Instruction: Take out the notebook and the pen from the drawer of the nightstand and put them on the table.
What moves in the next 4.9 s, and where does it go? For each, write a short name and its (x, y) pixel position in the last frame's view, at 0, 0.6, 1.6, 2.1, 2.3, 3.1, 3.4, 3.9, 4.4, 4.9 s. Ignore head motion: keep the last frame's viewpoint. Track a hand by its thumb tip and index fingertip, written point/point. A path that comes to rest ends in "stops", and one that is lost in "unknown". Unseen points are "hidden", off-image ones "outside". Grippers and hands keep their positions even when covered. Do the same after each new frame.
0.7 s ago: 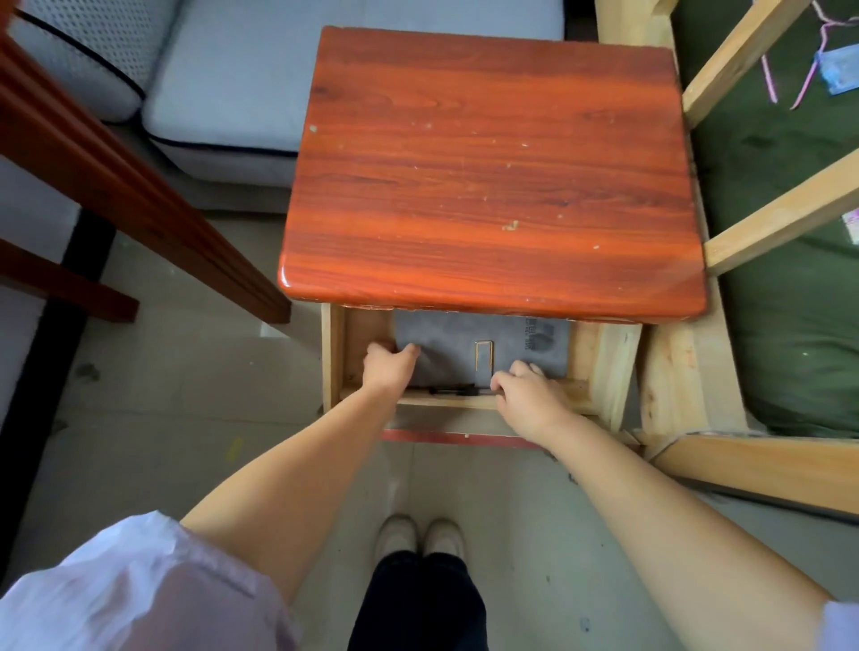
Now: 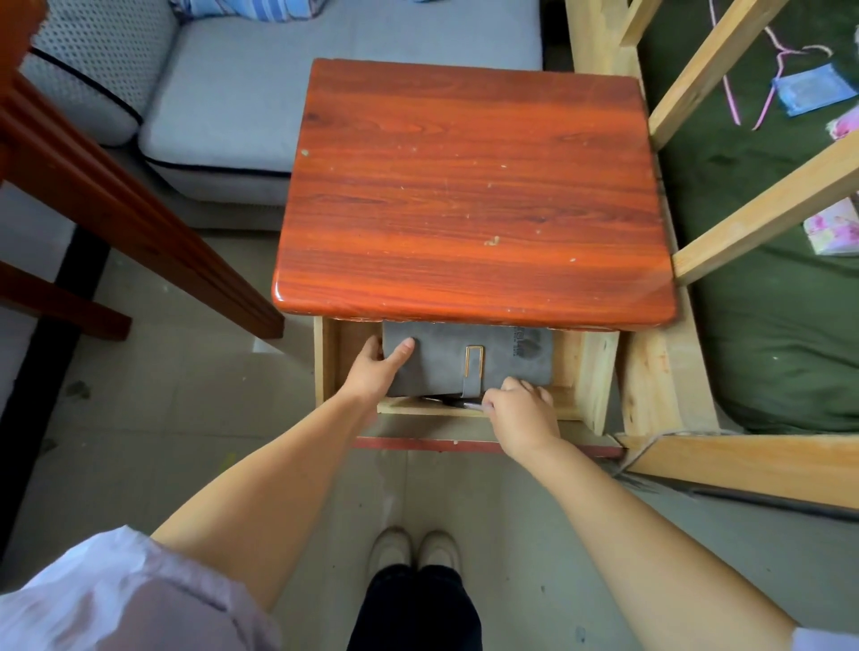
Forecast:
gray ring-bound notebook: (467, 357) (443, 447) (438, 465) (434, 369) (433, 375) hidden hidden hidden hidden hidden
black pen: (454, 399) (573, 411) (574, 450) (554, 355) (563, 366) outside hidden hidden hidden hidden
wooden nightstand drawer: (470, 389) (470, 389) (473, 370) (473, 329) hidden hidden hidden hidden hidden hidden
left hand: (410, 338)/(392, 333) (365, 445)/(387, 441) (398, 458)/(414, 439) (391, 363)/(403, 355) (393, 384)/(391, 379) unknown
right hand: (501, 406)/(487, 406) (563, 419)/(592, 455) (525, 466)/(527, 421) (504, 373)/(522, 327) (518, 368)/(516, 340) outside unknown

